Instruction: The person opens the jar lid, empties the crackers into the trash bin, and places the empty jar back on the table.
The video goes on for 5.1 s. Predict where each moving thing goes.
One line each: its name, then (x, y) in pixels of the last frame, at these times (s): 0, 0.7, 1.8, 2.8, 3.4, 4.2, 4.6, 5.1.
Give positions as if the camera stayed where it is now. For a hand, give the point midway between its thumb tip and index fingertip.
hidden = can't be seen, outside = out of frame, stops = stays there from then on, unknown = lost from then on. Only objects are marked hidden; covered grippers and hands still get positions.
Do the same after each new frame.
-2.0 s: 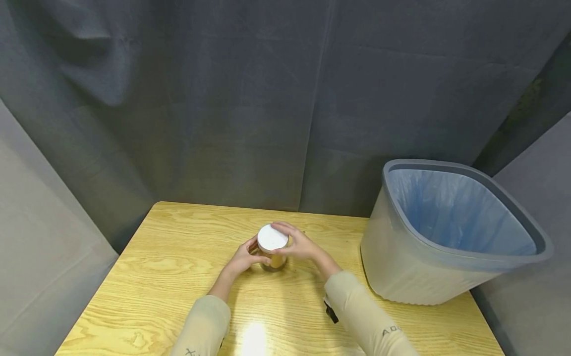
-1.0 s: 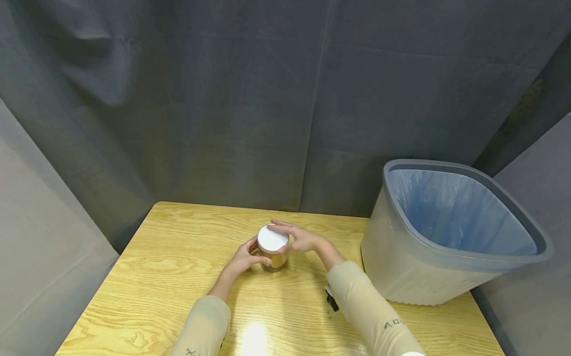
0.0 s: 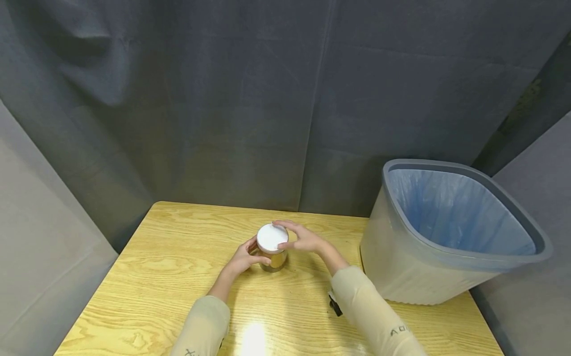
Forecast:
white round jar lid: (272, 237) (272, 238) (275, 232) (302, 225) (316, 236) (316, 257) (315, 262) (314, 266)
right hand: (284, 233) (276, 234) (280, 229) (306, 222) (321, 232) (320, 252) (319, 257) (319, 261)

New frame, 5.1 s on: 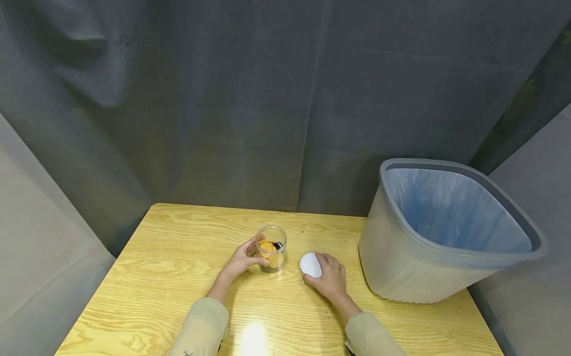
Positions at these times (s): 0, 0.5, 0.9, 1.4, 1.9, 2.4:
right hand: (317, 261) (318, 263) (318, 263) (317, 251) (320, 234) (324, 220)

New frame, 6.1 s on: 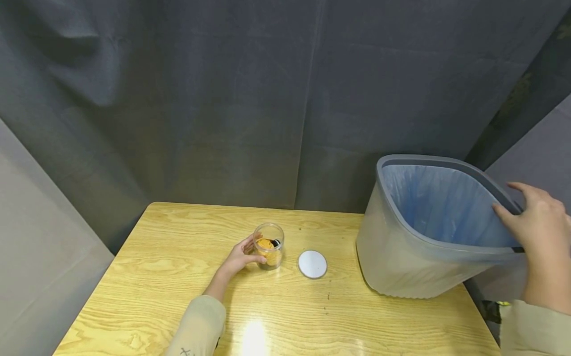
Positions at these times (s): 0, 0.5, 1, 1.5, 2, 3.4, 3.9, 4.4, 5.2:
right hand: (510, 193) (523, 198) (525, 200) (522, 208) stops

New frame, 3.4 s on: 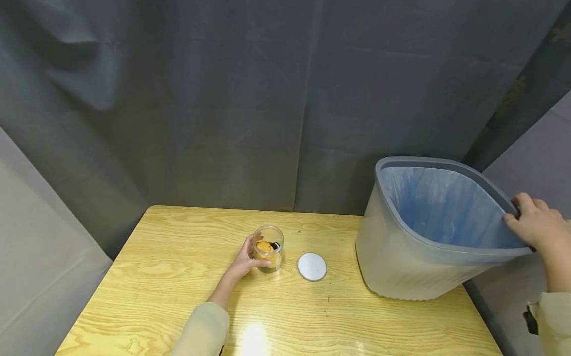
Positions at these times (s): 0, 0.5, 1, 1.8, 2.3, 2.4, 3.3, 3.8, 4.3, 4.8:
clear jar with crackers: (269, 248) (269, 249) (270, 249) (270, 247) (279, 245) (281, 243) (295, 228) (304, 214) (311, 207) hidden
left hand: (273, 245) (276, 244) (277, 243) (278, 239) (289, 237) (291, 236) (303, 226) (312, 214) (318, 208) unknown

